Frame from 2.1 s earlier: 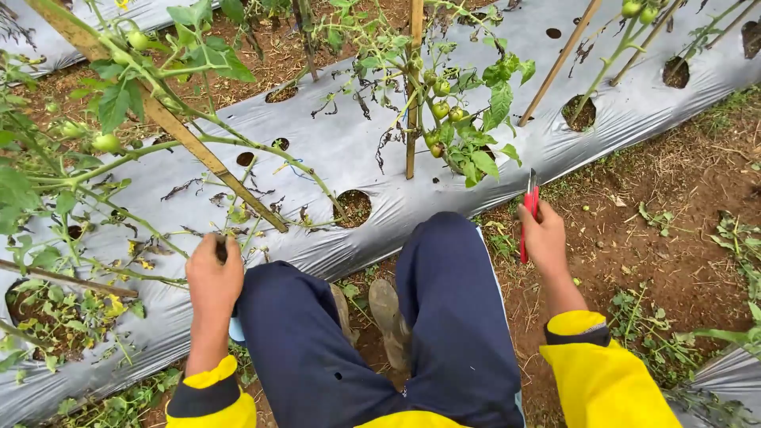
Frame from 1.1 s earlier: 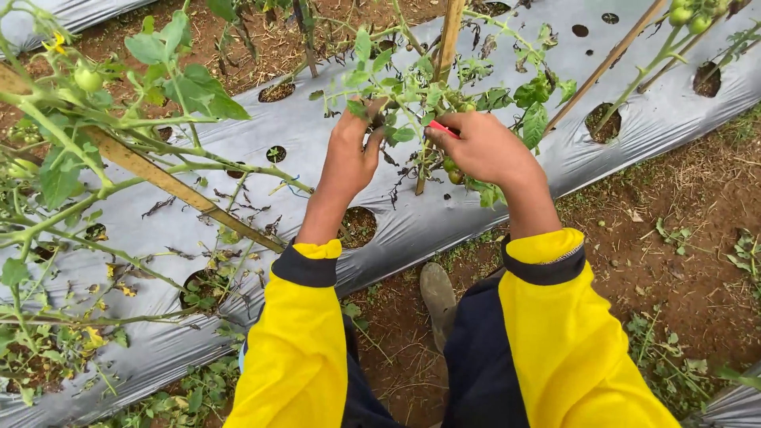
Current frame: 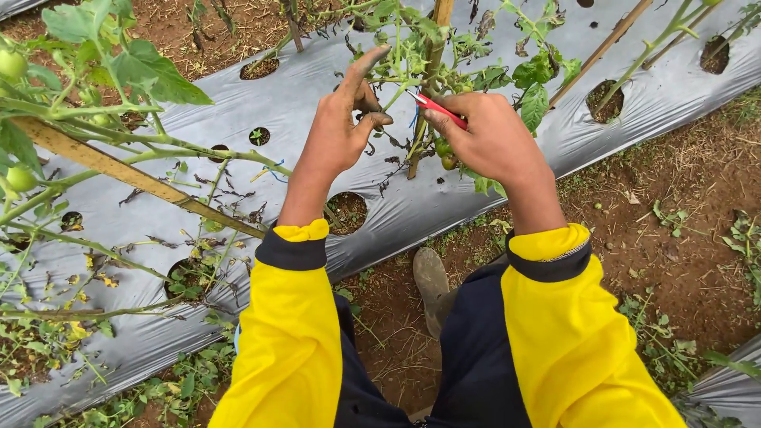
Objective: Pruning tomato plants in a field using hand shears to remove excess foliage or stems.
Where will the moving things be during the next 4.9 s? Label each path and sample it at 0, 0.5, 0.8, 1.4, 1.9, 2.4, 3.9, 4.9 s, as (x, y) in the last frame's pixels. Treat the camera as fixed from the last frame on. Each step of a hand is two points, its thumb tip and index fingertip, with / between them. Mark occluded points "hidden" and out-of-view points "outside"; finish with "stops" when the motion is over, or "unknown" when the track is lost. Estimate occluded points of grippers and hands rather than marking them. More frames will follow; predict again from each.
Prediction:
red-handled pruning shears: (436, 108) (439, 102) (449, 97) (415, 122) (399, 110) (392, 109) (452, 122) (469, 92)
short green tomato stem: (394, 97) (386, 104) (357, 95) hidden hidden hidden hidden hidden
leafy tomato sprig: hidden hidden hidden (372, 61) (358, 71) (357, 88) hidden hidden
left hand: (375, 117)/(383, 46) (375, 112)/(371, 117) (350, 102)/(352, 103) (380, 72)/(384, 51) (359, 72)/(359, 64) (365, 89)/(364, 84) (418, 116)/(414, 115) (403, 125)/(408, 124)
right hand: (428, 112)/(460, 136) (437, 108)/(454, 139) (445, 103)/(465, 129) (414, 129)/(434, 146) (395, 113)/(418, 144) (388, 111)/(403, 149) (458, 119)/(459, 143) (462, 96)/(486, 121)

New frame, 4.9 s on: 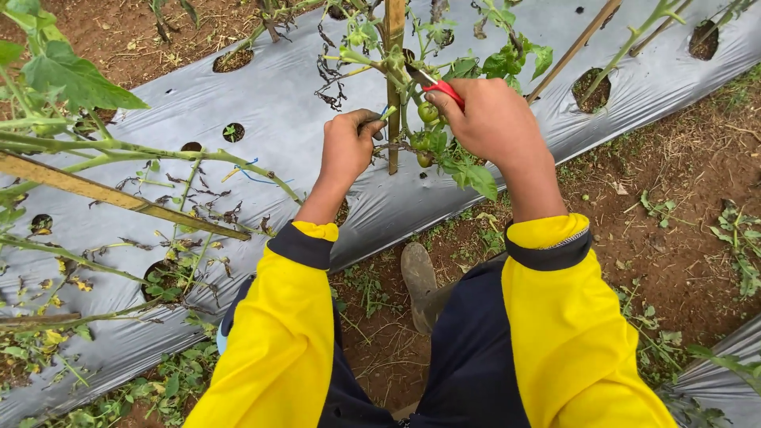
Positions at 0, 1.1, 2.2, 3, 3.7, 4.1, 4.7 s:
red-handled pruning shears: (440, 89) (440, 153) (428, 135) (422, 141) (460, 153) (472, 153) (469, 154)
long thin green stem: hidden hidden (393, 157) (389, 155) (370, 178) (360, 192) (360, 192)
left hand: (377, 123)/(382, 122) (397, 145)/(396, 145) (382, 177)/(384, 177) (372, 162)/(380, 164) (416, 174)/(395, 145) (435, 173)/(424, 161) (429, 170)/(418, 160)
right hand: (432, 94)/(459, 120) (443, 160)/(452, 174) (432, 148)/(442, 132) (443, 148)/(439, 153) (467, 166)/(472, 163) (479, 164)/(482, 163) (476, 166)/(477, 162)

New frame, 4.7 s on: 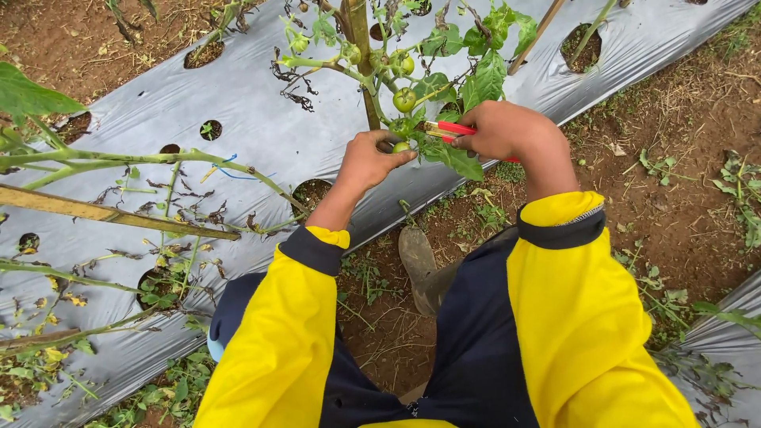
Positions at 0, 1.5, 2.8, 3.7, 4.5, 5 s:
red-handled pruning shears: (448, 130) (435, 93) (361, 112) (277, 221) (261, 270) (353, 126)
small wilted tomato shoot: hidden (313, 88) (309, 90) (302, 119) (243, 141) hidden
left hand: (409, 151)/(397, 141) (351, 93)/(345, 82) (312, 93)/(311, 92) (304, 131)/(301, 127) (251, 141)/(217, 119) (309, 91)/(301, 56)
right hand: (456, 141)/(458, 137) (430, 118)/(442, 121) (345, 113)/(378, 140) (268, 252)/(271, 223) (251, 290)/(257, 267) (346, 136)/(360, 134)

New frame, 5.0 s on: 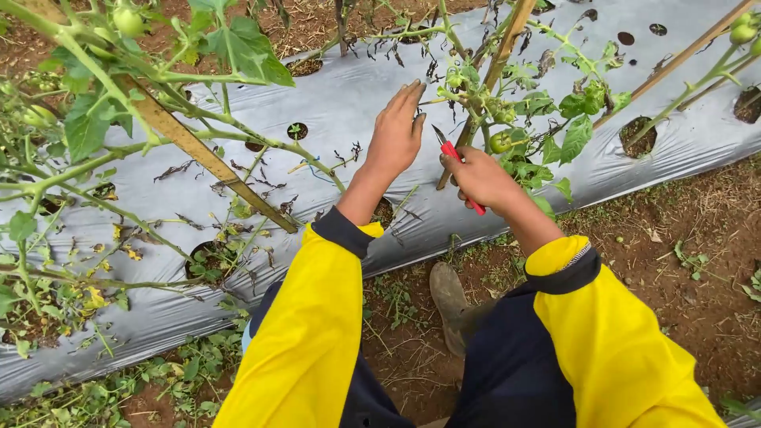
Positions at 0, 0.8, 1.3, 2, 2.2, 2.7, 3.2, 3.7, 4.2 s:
red-handled pruning shears: (451, 152) (474, 126) (454, 151) (452, 155) (447, 135) (443, 116) (448, 112) (452, 122) (435, 158)
dried leaf twig: (430, 101) (448, 106) hidden hidden hidden hidden hidden hidden hidden
green stem with dried tip: hidden hidden hidden (430, 32) (419, 58) (412, 95) (420, 98) (412, 97) (378, 177)
left hand: (420, 115)/(424, 84) (441, 113)/(448, 110) (379, 111)/(385, 83) (414, 59)/(420, 34) (403, 71)/(408, 66) (395, 110)/(401, 105) (399, 109)/(407, 108) (392, 107)/(403, 107) (373, 104)/(361, 75)
right hand: (445, 159)/(451, 161) (476, 129)/(464, 147) (455, 154)/(462, 179) (449, 157)/(453, 176) (447, 144)/(446, 156) (444, 126)/(441, 145) (451, 124)/(454, 144) (453, 133)/(456, 144) (434, 163)/(445, 181)

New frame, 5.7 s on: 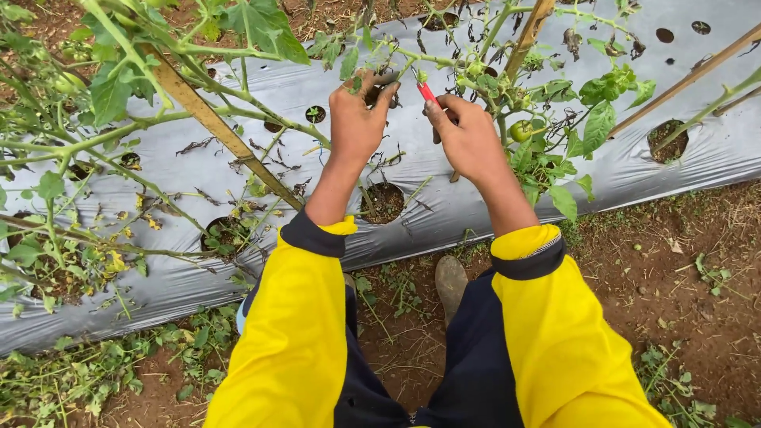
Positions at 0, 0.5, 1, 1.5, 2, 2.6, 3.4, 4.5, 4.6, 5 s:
red-handled pruning shears: (427, 94) (439, 101) (439, 128) (435, 157) (435, 149) (460, 108) (457, 123) (459, 127) stops
green tomato side stem: (402, 71) (391, 76) (374, 85) hidden hidden hidden hidden hidden hidden hidden
curled tomato shoot tip: hidden hidden hidden hidden hidden (393, 68) (424, 107) (439, 102) (440, 101) (416, 77)
left hand: (395, 84)/(396, 76) (380, 88)/(389, 70) (365, 89)/(376, 84) (395, 4)/outside outside (404, 73)/(412, 60) (407, 109)/(437, 93) (443, 108)/(445, 90) (443, 108)/(448, 87) (423, 91)/(418, 71)
right hand: (429, 103)/(434, 126) (436, 107)/(443, 104) (435, 138)/(443, 132) (428, 163)/(451, 175) (431, 159)/(449, 164) (452, 116)/(457, 115) (436, 109)/(453, 106) (457, 105)/(466, 141) (459, 103)/(470, 140) (462, 108)/(462, 144)

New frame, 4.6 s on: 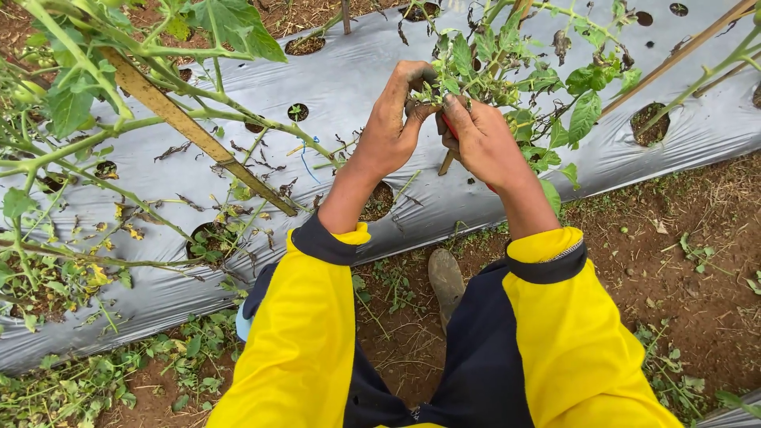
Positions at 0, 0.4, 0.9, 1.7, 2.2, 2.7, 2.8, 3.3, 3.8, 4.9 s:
red-handled pruning shears: (447, 122) (452, 119) (425, 145) (409, 124) (408, 121) (410, 122) (408, 122) (423, 150) (514, 117) (500, 121)
curled tomato shoot tip: (426, 95) (400, 71) (379, 90) (387, 103) (372, 97) (373, 91) (350, 81) (376, 122) hidden hidden
left hand: (430, 102)/(434, 80) (408, 85)/(402, 64) (390, 98)/(387, 91) (395, 112)/(389, 108) (397, 106)/(389, 102) (395, 103)/(386, 96) (377, 91)/(366, 84) (354, 121)/(350, 67) (467, 7)/outside (413, 13)/outside
right hand: (445, 96)/(459, 134) (449, 101)/(451, 139) (404, 119)/(408, 149) (402, 92)/(402, 131) (412, 86)/(404, 124) (407, 94)/(402, 129) (408, 96)/(410, 135) (407, 159)/(434, 169) (497, 115)/(519, 139) (481, 127)/(502, 142)

